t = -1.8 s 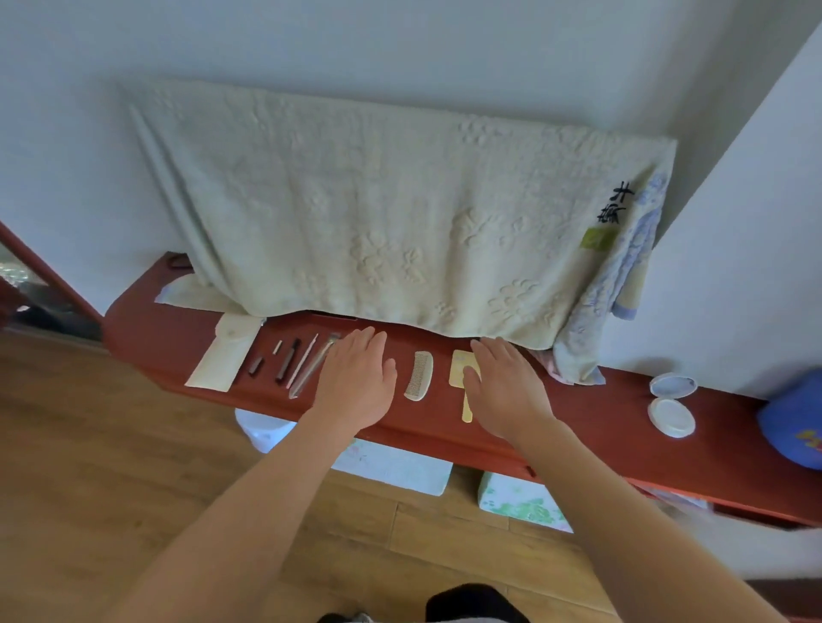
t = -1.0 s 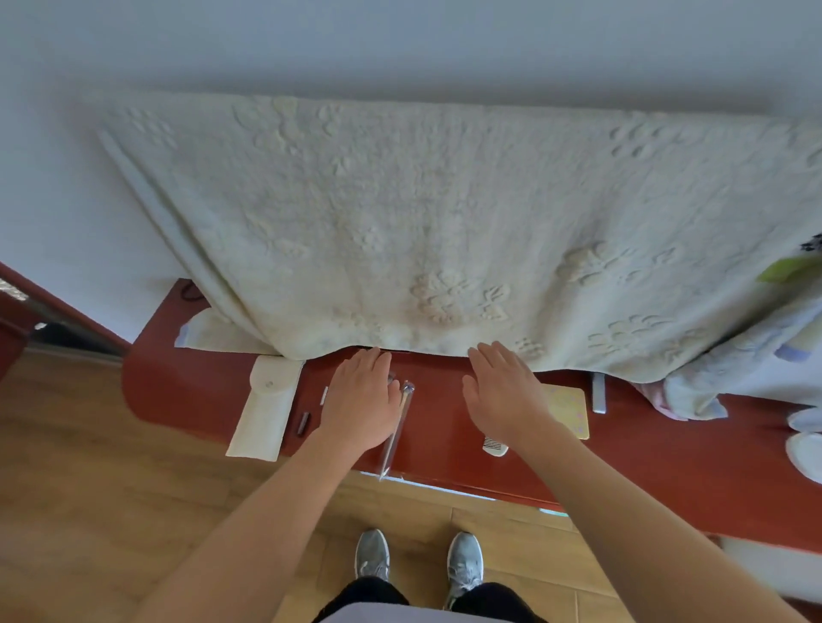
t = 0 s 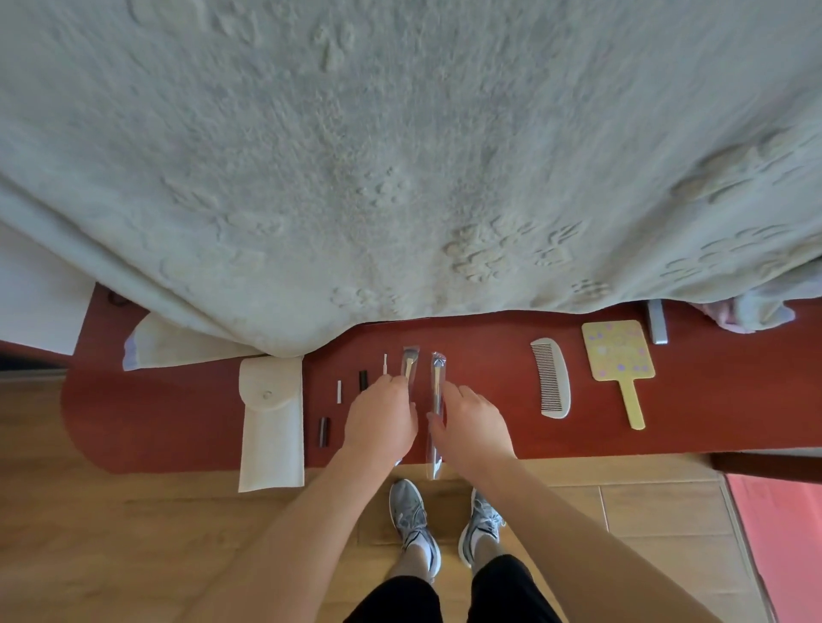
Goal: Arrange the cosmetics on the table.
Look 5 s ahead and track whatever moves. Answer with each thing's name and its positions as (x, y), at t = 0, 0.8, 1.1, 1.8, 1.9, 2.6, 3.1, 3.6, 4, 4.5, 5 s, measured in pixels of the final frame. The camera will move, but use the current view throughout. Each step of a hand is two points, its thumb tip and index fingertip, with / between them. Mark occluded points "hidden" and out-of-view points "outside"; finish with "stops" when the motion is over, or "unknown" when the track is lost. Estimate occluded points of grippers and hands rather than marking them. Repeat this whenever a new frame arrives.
wide makeup brush in clear sleeve: (406, 403) (429, 400) (436, 398) (440, 399) (440, 392) stops
slim makeup brush in clear sleeve: (437, 414) (455, 402) (461, 400) stops
black cosmetic pencil: (363, 401) (363, 401) (363, 401) (363, 401) (363, 401) (366, 407) (380, 401) (397, 400) stops
thin pale pink makeup brush: (384, 396) (384, 396) (384, 396) (384, 396) (384, 396) (384, 403) (403, 397) (417, 397) stops
left hand: (415, 395)/(408, 388) (431, 393)/(431, 385) (436, 393)/(437, 380) (441, 390)/(444, 379) (432, 387)/(427, 366) (367, 403)/(360, 387) (383, 397)/(382, 387) (402, 396)/(399, 384) (407, 395)/(403, 382) (369, 398)/(361, 371) (323, 448)/(320, 399)
right hand: (431, 410)/(437, 399) (453, 398)/(455, 391) (459, 396)/(458, 387) (459, 393)/(460, 386) (457, 389)/(461, 385) (379, 403)/(385, 397) (398, 399)/(403, 398) (416, 399)/(419, 401) (419, 399)/(422, 398) (414, 389)/(417, 388) (337, 408)/(337, 364)

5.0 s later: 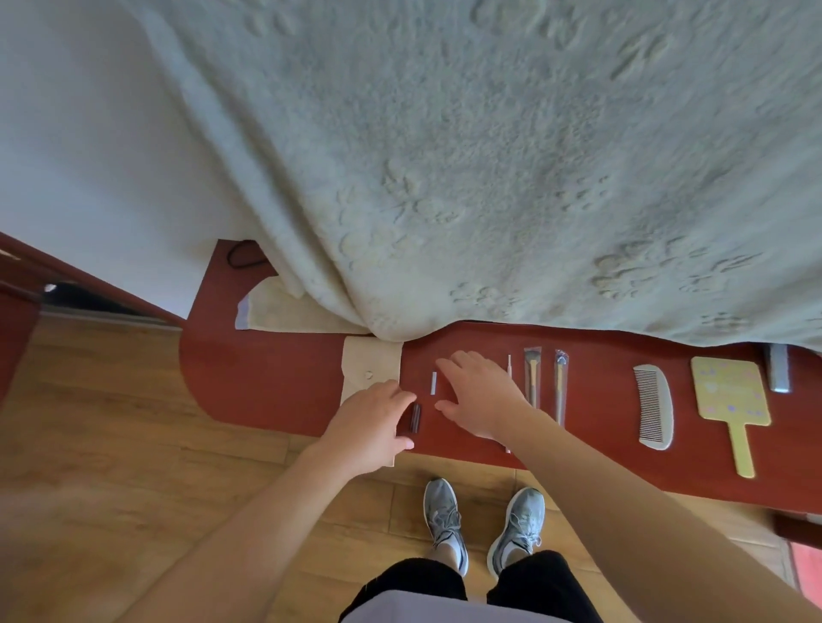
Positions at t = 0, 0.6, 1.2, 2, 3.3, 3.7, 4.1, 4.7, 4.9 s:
short dark pencil cap: (416, 417) (416, 418) (470, 420) (479, 420) stops
small white tube cap: (433, 383) (433, 382) (478, 373) stops
cream brush pouch: (369, 398) (369, 398) (369, 398) (369, 398) (369, 398) (369, 401) (367, 400) (415, 409) (427, 403)
left hand: (418, 434)/(417, 387) (419, 429)/(418, 397) (477, 425)/(474, 389) (484, 427)/(481, 390) (407, 408)/(371, 368) (403, 422)/(367, 371) (397, 422)/(365, 372) (436, 431)/(413, 380) (449, 423)/(424, 371)
right hand: (435, 398)/(436, 356) (430, 390)/(435, 373) (474, 381)/(473, 357) (481, 384)/(478, 359) (569, 420)/(581, 370) (574, 445)/(588, 390) stops

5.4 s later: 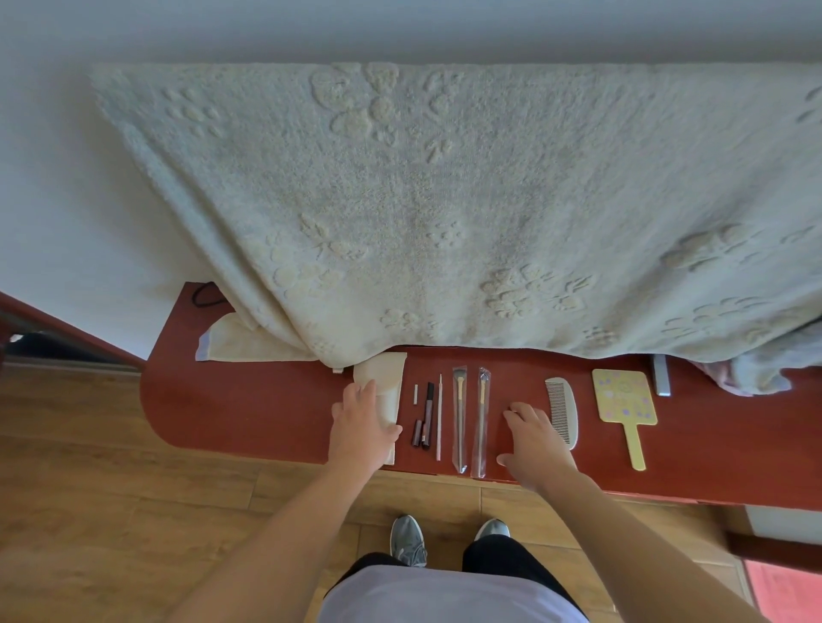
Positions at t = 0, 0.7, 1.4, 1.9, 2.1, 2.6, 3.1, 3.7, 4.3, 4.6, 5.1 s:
white comb: (563, 412) (563, 412) (563, 412) (563, 412) (563, 412) (563, 412) (565, 413) (552, 414) (521, 410) (515, 409) (513, 408)
yellow hand mirror: (627, 409) (627, 409) (627, 409) (627, 409) (627, 409) (627, 409) (628, 408) (625, 408) (580, 400) (569, 399) (565, 400)
left hand: (401, 421)/(373, 378) (402, 419)/(376, 376) (403, 421)/(376, 376) (414, 405)/(391, 366) (455, 398)/(439, 360) (572, 423)/(547, 382) (593, 442)/(562, 406) (567, 436)/(546, 404) (536, 429)/(516, 400) (532, 429)/(511, 403) (531, 429)/(509, 404)
right hand: (496, 449)/(505, 402) (496, 446)/(504, 401) (495, 449)/(504, 402) (504, 433)/(517, 391) (538, 420)/(553, 387) (628, 427)/(643, 404) (629, 437)/(634, 409) (630, 439)/(631, 415) (586, 428)/(587, 405) (572, 428)/(574, 403) (570, 430)/(571, 403)

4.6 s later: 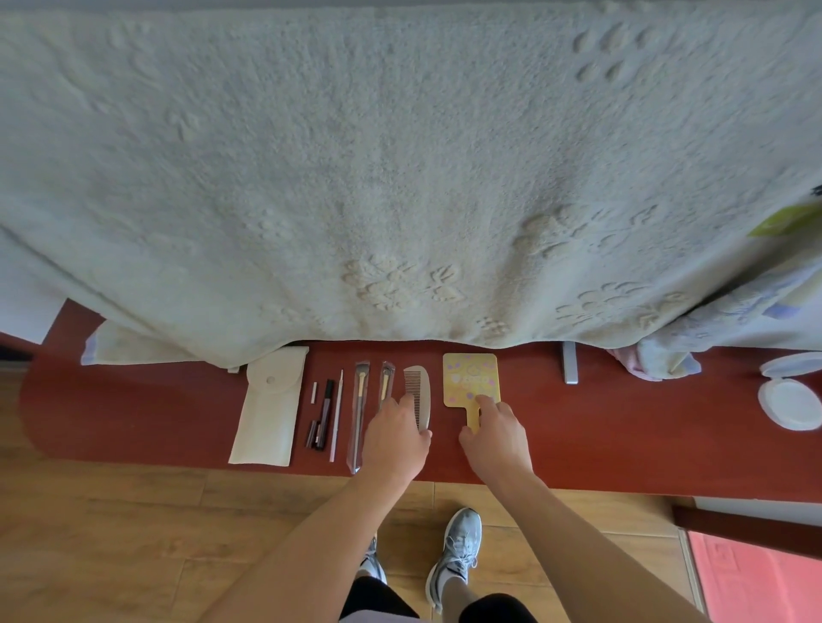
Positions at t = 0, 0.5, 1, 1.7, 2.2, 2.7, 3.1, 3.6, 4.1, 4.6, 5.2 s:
left hand: (431, 424)/(412, 398) (430, 424)/(410, 399) (432, 428)/(412, 401) (411, 379)/(400, 348) (431, 398)/(429, 357) (648, 509)/(635, 452) outside/(803, 500) outside outside/(793, 372) (764, 437)/(734, 383) (745, 439)/(714, 389)
right hand: (469, 423)/(476, 396) (468, 424)/(473, 396) (463, 426)/(472, 395) (489, 383)/(498, 370) (554, 448)/(564, 420) outside outside outside outside (792, 428)/(813, 387) (786, 431)/(803, 391)

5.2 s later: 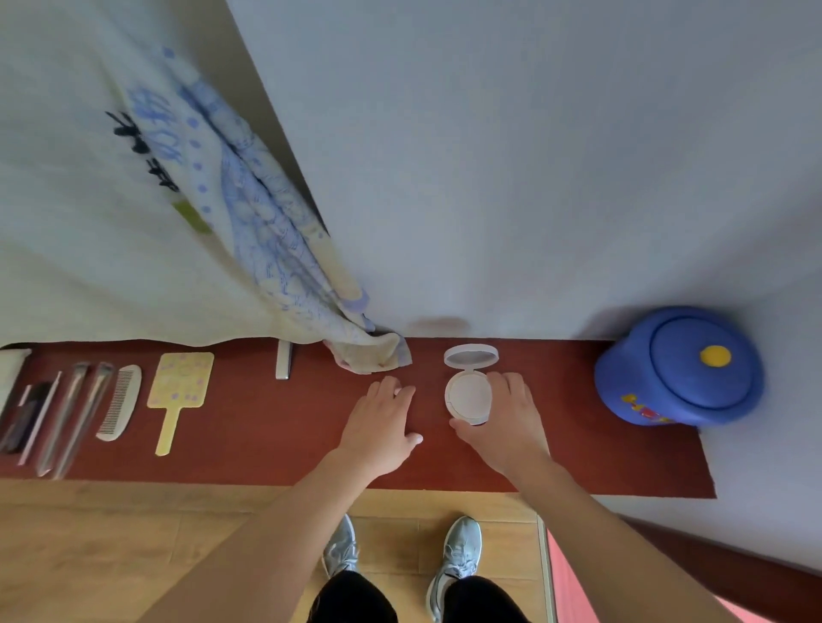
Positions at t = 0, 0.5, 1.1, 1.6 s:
open white powder compact: (470, 385) (357, 400) (257, 395) (236, 394)
left hand: (425, 428)/(413, 379) (314, 445)/(307, 397) (227, 450)/(223, 414) (212, 446)/(202, 424)
right hand: (453, 420)/(485, 379) (337, 441)/(374, 393) (232, 433)/(273, 389) (210, 429)/(253, 391)

